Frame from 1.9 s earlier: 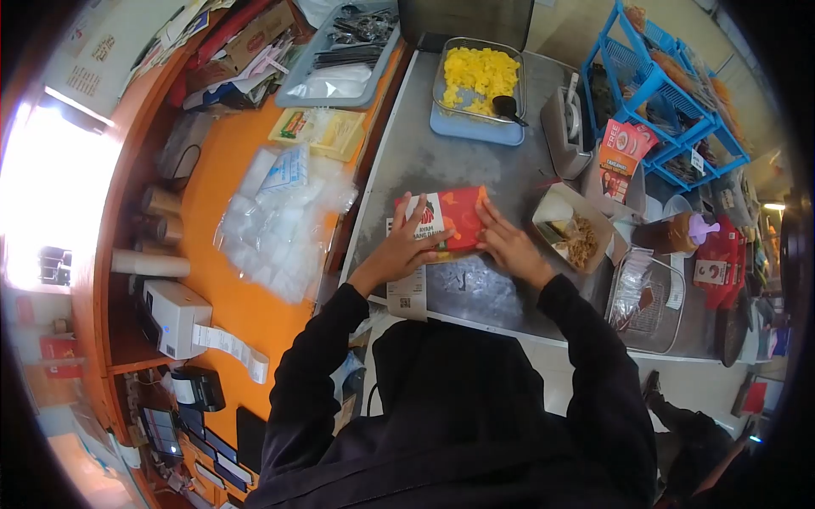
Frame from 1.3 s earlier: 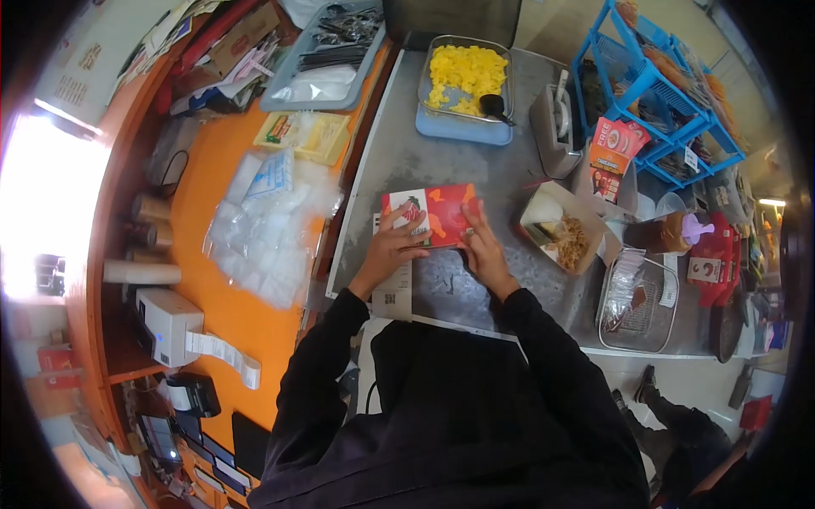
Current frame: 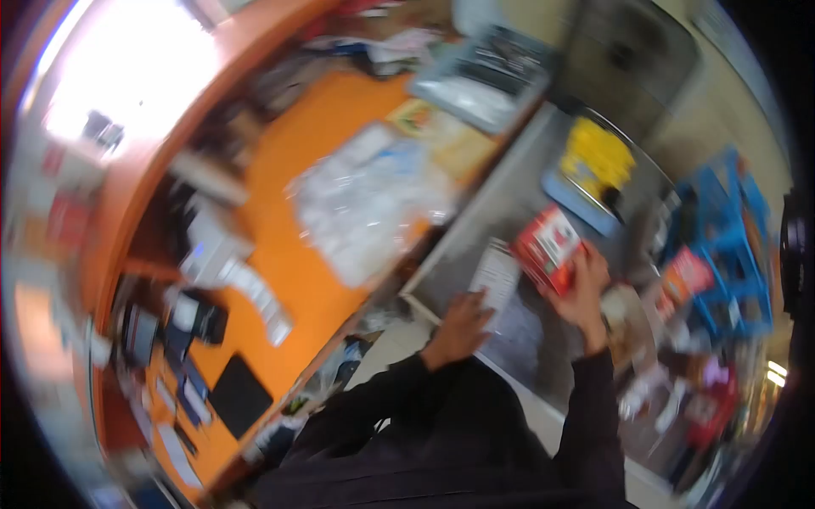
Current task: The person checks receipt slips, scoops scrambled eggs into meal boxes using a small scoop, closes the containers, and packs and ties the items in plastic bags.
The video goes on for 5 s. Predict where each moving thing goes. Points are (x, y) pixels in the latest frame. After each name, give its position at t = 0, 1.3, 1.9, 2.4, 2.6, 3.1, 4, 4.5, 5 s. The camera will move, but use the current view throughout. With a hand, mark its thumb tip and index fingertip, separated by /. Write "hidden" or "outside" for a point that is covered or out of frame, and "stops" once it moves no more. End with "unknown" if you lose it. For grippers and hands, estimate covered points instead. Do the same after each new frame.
red meal box with rooster logo: (549, 248) (535, 275) (535, 275) (535, 275) (535, 275) (535, 275) (544, 271) stops
white receipt slip: (494, 280) (489, 303) stops
long strip of printed labels: (259, 295) (302, 311) (327, 312) (316, 312) (313, 307) (296, 309) (279, 283) stops
small white sticker label: hidden hidden hidden (334, 386) (329, 381) (340, 365) (531, 287) stops
left hand: (488, 337)/(492, 310) (273, 351)/(279, 353) (268, 336)/(280, 332) (305, 354)/(308, 342) (301, 358)/(312, 345) (312, 337)/(322, 331) (516, 283)/(526, 268) (517, 283)/(526, 266) (644, 283)/(639, 270)
right hand: (545, 288)/(572, 246) (307, 376)/(297, 341) (334, 387)/(328, 344) (318, 371)/(309, 344) (319, 371)/(306, 349) (327, 362)/(317, 360) (535, 294)/(530, 300) (528, 300)/(535, 293) (652, 348)/(655, 347)

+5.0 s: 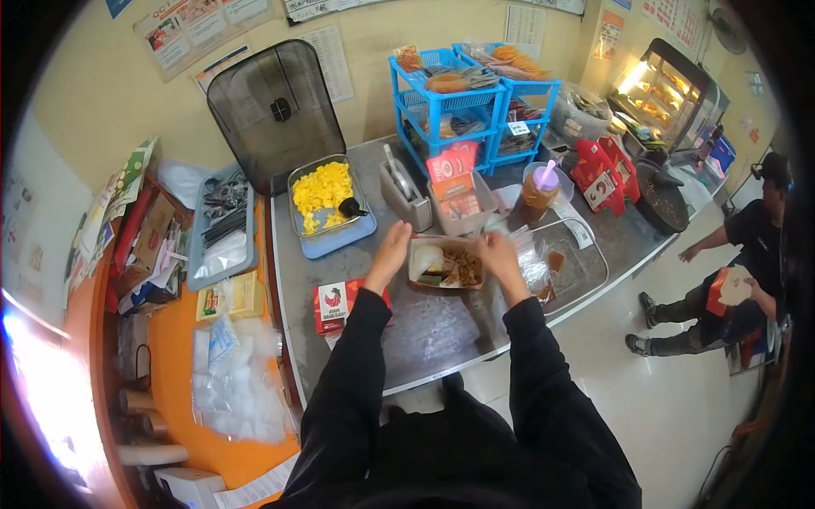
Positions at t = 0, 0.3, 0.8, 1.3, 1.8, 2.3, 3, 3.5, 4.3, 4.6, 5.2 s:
red meal box with rooster logo: (447, 263) (448, 270) (451, 314) (454, 317) (450, 320) (453, 318) (452, 317) stops
long strip of printed labels: (259, 489) (259, 489) (259, 489) (259, 489) (259, 489) (259, 489) (259, 489) (259, 489) (291, 475) (281, 476) (276, 484)
small white sticker label: hidden hidden hidden hidden hidden hidden hidden hidden (327, 452) (339, 463) (332, 468)
left hand: (407, 226)/(402, 223) (431, 275)/(411, 261) (433, 322)/(418, 314) (426, 308)/(414, 312) (425, 333)/(406, 315) (447, 351)/(448, 320) (447, 348)/(457, 329) (444, 347)/(443, 329) (307, 469)/(310, 463) (309, 463)/(308, 458) (319, 465)/(318, 455)
right hand: (476, 240)/(483, 234) (466, 282)/(484, 255) (469, 304)/(486, 284) (475, 288)/(483, 284) (481, 308)/(485, 285) (487, 340)/(474, 311) (481, 336)/(484, 325) (473, 333)/(470, 319) (321, 455)/(300, 449) (325, 466)/(303, 454) (322, 468)/(305, 468)

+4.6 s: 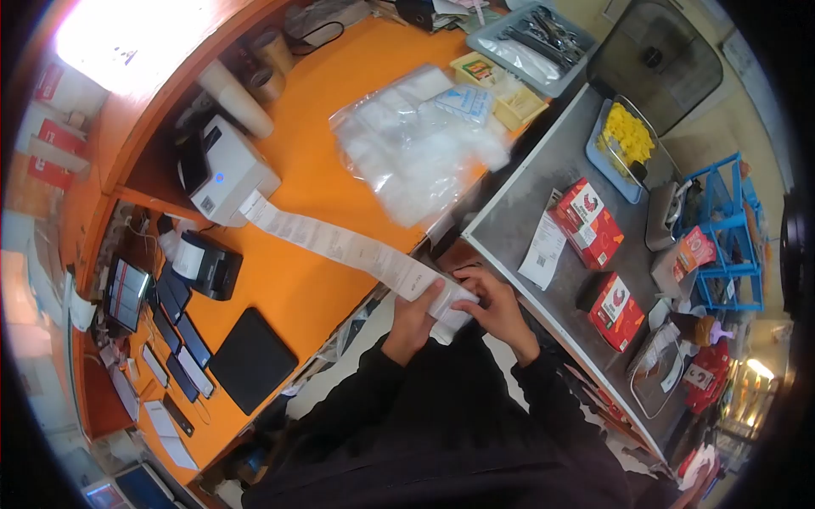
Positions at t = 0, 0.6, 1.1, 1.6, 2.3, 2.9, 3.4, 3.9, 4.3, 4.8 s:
red meal box with rooster logo: (587, 224) (587, 224) (587, 224) (587, 224) (587, 224) (587, 224) (587, 224) (560, 193) (560, 186) (560, 186)
red meal box with rooster logo: (614, 310) (614, 310) (614, 310) (614, 310) (618, 312) (623, 318) (600, 220) (578, 176) (579, 165) (579, 165)
white receipt slip: (542, 251) (542, 251) (542, 251) (542, 251) (542, 251) (542, 251) (542, 251) (533, 217) (540, 211) (546, 213)
long strip of printed labels: (350, 248) (360, 256) (362, 263) (334, 252) stops
small white sticker label: (452, 309) (457, 311) (463, 319) (621, 334) (606, 326) (584, 182) stops
left hand: (436, 281)/(434, 274) (459, 299)/(457, 286) (449, 301)/(450, 297) (584, 349)/(593, 324) (600, 328)/(626, 304) (609, 320)/(608, 288) (585, 197)/(577, 181) (532, 229)/(545, 208) (542, 229)/(552, 212) (564, 302)/(560, 300)
right hand: (457, 304)/(458, 274) (478, 310)/(469, 295) (481, 303)/(483, 300) (624, 340)/(616, 344) (604, 336)/(612, 333) (609, 341)/(647, 343) (610, 250)/(634, 249) (595, 206)/(609, 197) (623, 221)/(641, 216) (656, 303)/(657, 305)

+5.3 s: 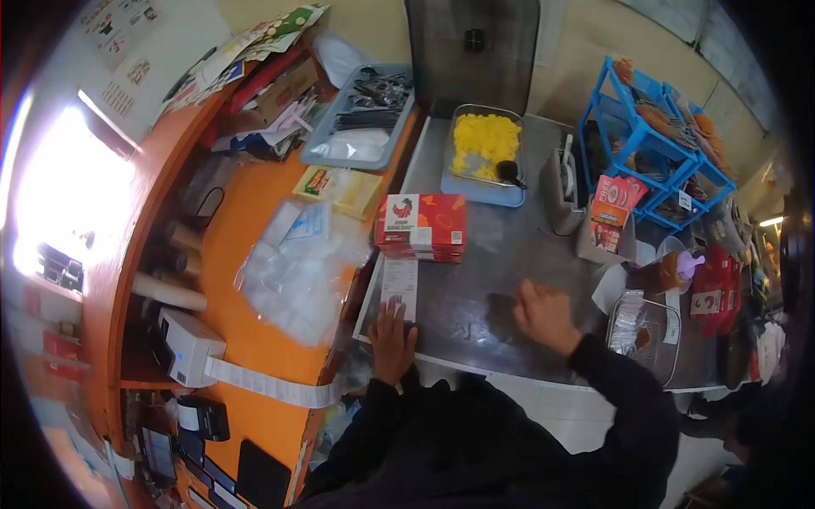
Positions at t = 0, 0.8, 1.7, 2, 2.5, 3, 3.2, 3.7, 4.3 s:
red meal box with chicken and plain rice: (707, 293) (707, 293) (707, 293) (707, 293) (711, 299) (714, 331) (727, 340) (702, 365) (506, 342)
red meal box with chicken and wrapped rice: (728, 286) (728, 286) (728, 286) (728, 286) (724, 311) (722, 350) (733, 362) (738, 393) (553, 349)
thin green pen: (525, 300) (417, 279) (503, 285) stops
left hand: (413, 329)/(403, 307) (404, 341)/(399, 313) (581, 363)/(568, 368) (707, 314)/(700, 321) (702, 281)/(691, 288) (707, 301)/(706, 312) (719, 310)/(719, 320) (668, 339)/(672, 347) (471, 303)/(491, 307)
right hand: (519, 303)/(521, 293) (405, 276)/(403, 275) (679, 354)/(686, 346) (721, 346)/(717, 344) (713, 329)/(715, 337) (701, 372)/(711, 373) (710, 385)/(721, 387) (708, 434)/(720, 426) (541, 379)/(571, 372)

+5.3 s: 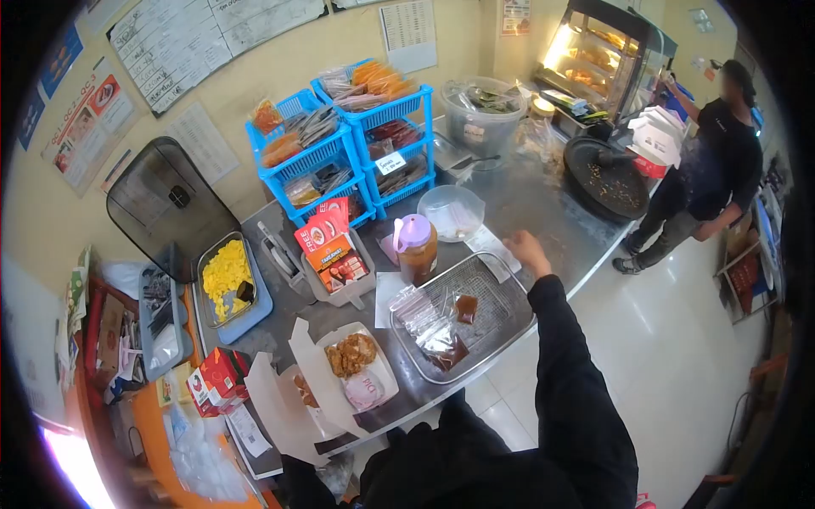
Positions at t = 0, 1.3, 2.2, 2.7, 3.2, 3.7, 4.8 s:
white receipt slip: (493, 252) (231, 383) (185, 404) (207, 391) (221, 390) (203, 427) (215, 451)
red sauce packet: (281, 149) (280, 150) (279, 324) hidden hidden hidden hidden
orange sauce packets: hidden hidden hidden (348, 89) (367, 89) (389, 84) (268, 411)
left hand: (286, 402)/(291, 399) (170, 405)/(202, 330) (142, 430)/(156, 370) (156, 409)/(182, 348) (170, 410)/(196, 346) (156, 452)/(161, 393) (175, 469)/(178, 422)
right hand: (504, 241)/(515, 235) (282, 157)/(271, 140) (249, 312)/(254, 313) (384, 98)/(375, 86) (397, 96)/(397, 93) (411, 65)/(415, 64) (262, 407)/(261, 397)

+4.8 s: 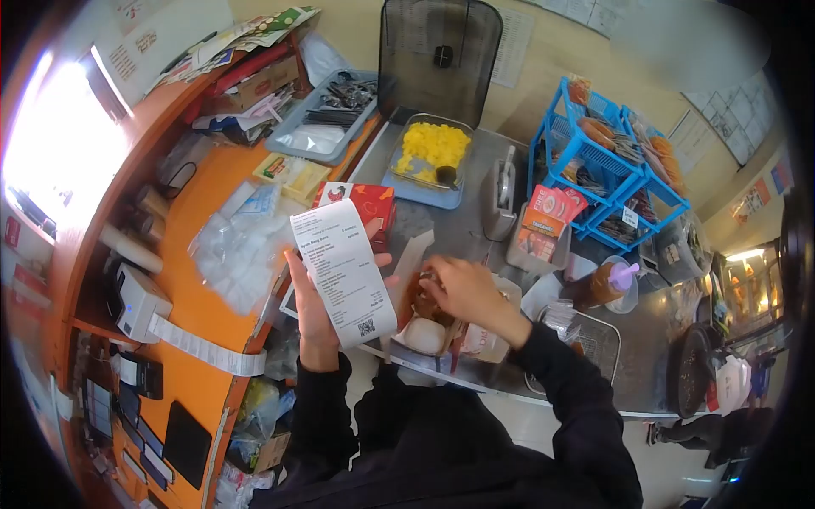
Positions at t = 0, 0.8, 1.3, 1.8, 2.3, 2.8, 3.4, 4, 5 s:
white receipt slip: (344, 274) (357, 279) (437, 284) (461, 282) (479, 269) (554, 246) (580, 226) (542, 236) (365, 291)
orange sauce packets: (427, 288) (496, 243) (504, 331) (498, 326) (503, 326) hidden hidden hidden hidden
small clear bags of greens: hidden hidden hidden hidden hidden hidden (687, 243) (720, 266) (489, 284)
left hand: (281, 251)/(344, 215) (294, 253)/(371, 225) (384, 248)/(459, 240) (412, 244)/(477, 237) (431, 232)/(499, 234) (522, 203)/(561, 211) (554, 188)/(582, 198) (500, 199)/(542, 193) (359, 287)/(359, 278)
right hand: (427, 280)/(434, 271) (543, 238)/(537, 227) (512, 342)/(508, 331) (505, 345)/(516, 319) (548, 329)/(548, 328) (702, 242)/(703, 236) (696, 241)/(699, 237) (735, 266)/(734, 262) (520, 279)/(522, 274)

